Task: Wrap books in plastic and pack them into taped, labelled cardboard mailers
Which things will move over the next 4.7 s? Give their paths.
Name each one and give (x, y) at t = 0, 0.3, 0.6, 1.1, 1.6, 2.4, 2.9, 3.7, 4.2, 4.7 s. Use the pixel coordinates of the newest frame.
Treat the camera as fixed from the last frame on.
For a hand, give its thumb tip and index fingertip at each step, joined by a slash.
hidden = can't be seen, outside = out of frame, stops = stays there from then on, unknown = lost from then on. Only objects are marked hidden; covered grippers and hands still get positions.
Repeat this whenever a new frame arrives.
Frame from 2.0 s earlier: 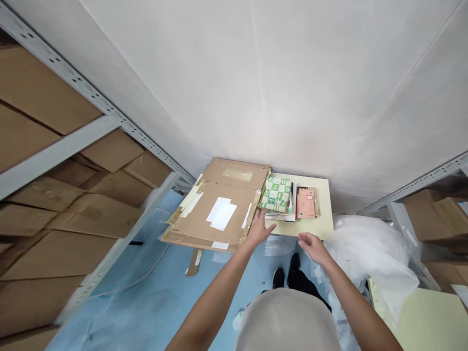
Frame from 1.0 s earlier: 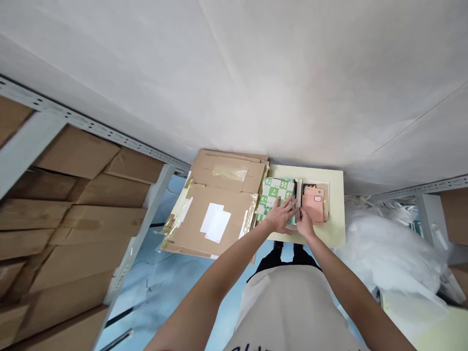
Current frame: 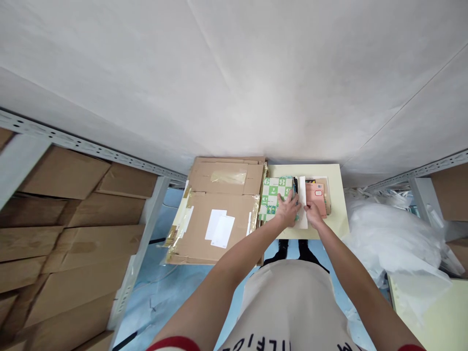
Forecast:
white illustrated book: (301, 203) (306, 201) (323, 200) (322, 220) (425, 336) outside outside outside outside outside
left hand: (293, 222)/(301, 205) (286, 220)/(295, 202) (301, 223)/(300, 198) (303, 209)/(306, 203) (388, 307)/(382, 291) outside outside outside outside outside
right hand: (303, 205)/(300, 204) (314, 200)/(312, 198) (337, 199)/(336, 198) (349, 231)/(349, 225) outside/(442, 349) outside outside outside outside outside

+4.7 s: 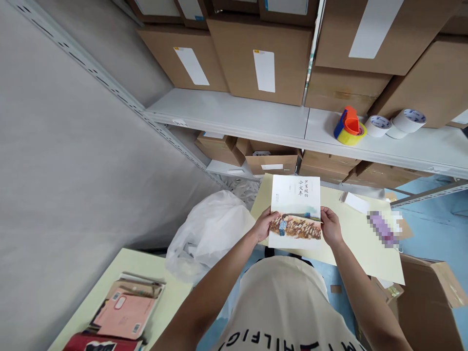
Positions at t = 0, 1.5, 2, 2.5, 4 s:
left hand: (281, 214)/(283, 208) (271, 224)/(274, 219) (272, 224)/(273, 219) (263, 220)/(267, 217) (270, 228)/(278, 223)
right hand: (320, 209)/(316, 211) (328, 192)/(327, 185) (312, 187)/(310, 183) (326, 193)/(325, 186) (315, 185)/(317, 183)

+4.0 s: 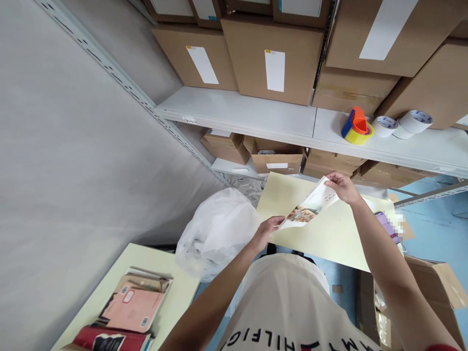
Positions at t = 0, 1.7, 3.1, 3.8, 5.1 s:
white illustrated book: (309, 206) (284, 199) (280, 193) hidden (280, 192)
orange and blue tape dispenser: (357, 126) (357, 126) (357, 126) (353, 127) (353, 224)
left hand: (279, 223)/(286, 219) (266, 213)/(268, 205) (265, 206)/(262, 194) (348, 128)/(336, 122) (354, 237)/(347, 228)
right hand: (324, 182)/(325, 180) (292, 211)/(294, 206) (291, 206)/(297, 203) (361, 133)/(366, 128) (360, 238)/(361, 229)

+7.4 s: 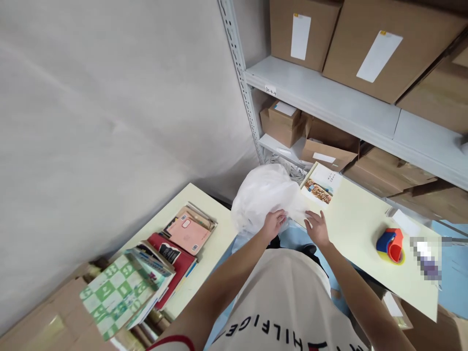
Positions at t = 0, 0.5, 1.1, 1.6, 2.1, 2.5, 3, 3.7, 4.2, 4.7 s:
translucent plastic wrap strip: (291, 205) (306, 203) (325, 193) (334, 195) (336, 203) (321, 203) (317, 217) (313, 216) stops
left hand: (284, 209)/(282, 209) (280, 210)/(272, 206) (263, 184)/(272, 181) (275, 188)/(275, 182) (279, 188)/(286, 156) (304, 203)/(314, 188) (309, 225)/(306, 207) (307, 224)/(303, 206) (311, 192)/(307, 183) (306, 188)/(307, 183)
right hand: (305, 220)/(301, 219) (344, 203)/(346, 199) (395, 180)/(392, 183) outside/(461, 207) (451, 259)/(436, 254) (389, 263)/(378, 255) (367, 267)/(358, 253) (345, 243)/(355, 234) (333, 210)/(336, 204) unknown

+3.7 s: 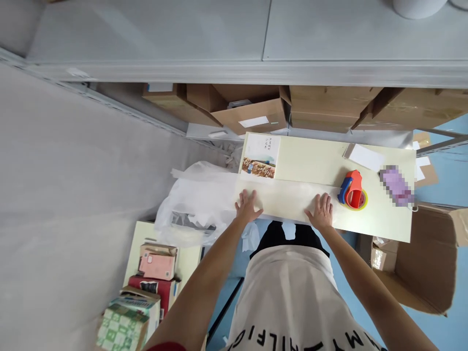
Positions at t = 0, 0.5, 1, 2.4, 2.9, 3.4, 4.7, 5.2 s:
white illustrated book: (260, 158) (258, 157) (263, 159) (304, 200) (304, 199) (310, 201) (284, 194) (286, 193)
translucent plastic wrap strip: (267, 197) (260, 198) (260, 198) (260, 198) (263, 196) (262, 193) (243, 188) (252, 188)
left hand: (261, 209)/(253, 191) (250, 175)/(245, 165) (248, 169)/(248, 162) (288, 208)/(288, 201) (287, 213)/(294, 202) (296, 216)/(302, 205) (254, 183)/(264, 187) unknown
right hand: (307, 209)/(317, 195) (281, 184)/(286, 173) unknown

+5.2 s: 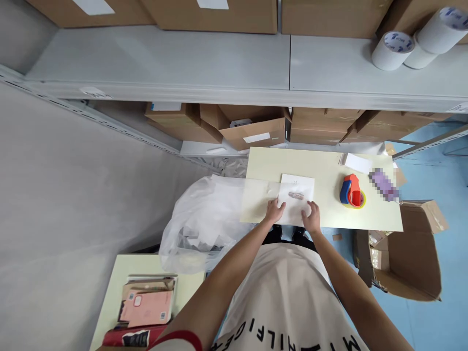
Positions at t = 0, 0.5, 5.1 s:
white illustrated book: (295, 200) (319, 200) (267, 173)
translucent plastic wrap strip: (263, 198) (284, 202) (267, 177)
right hand: (300, 211)/(304, 202) (328, 209)/(328, 203) (294, 218)/(293, 211)

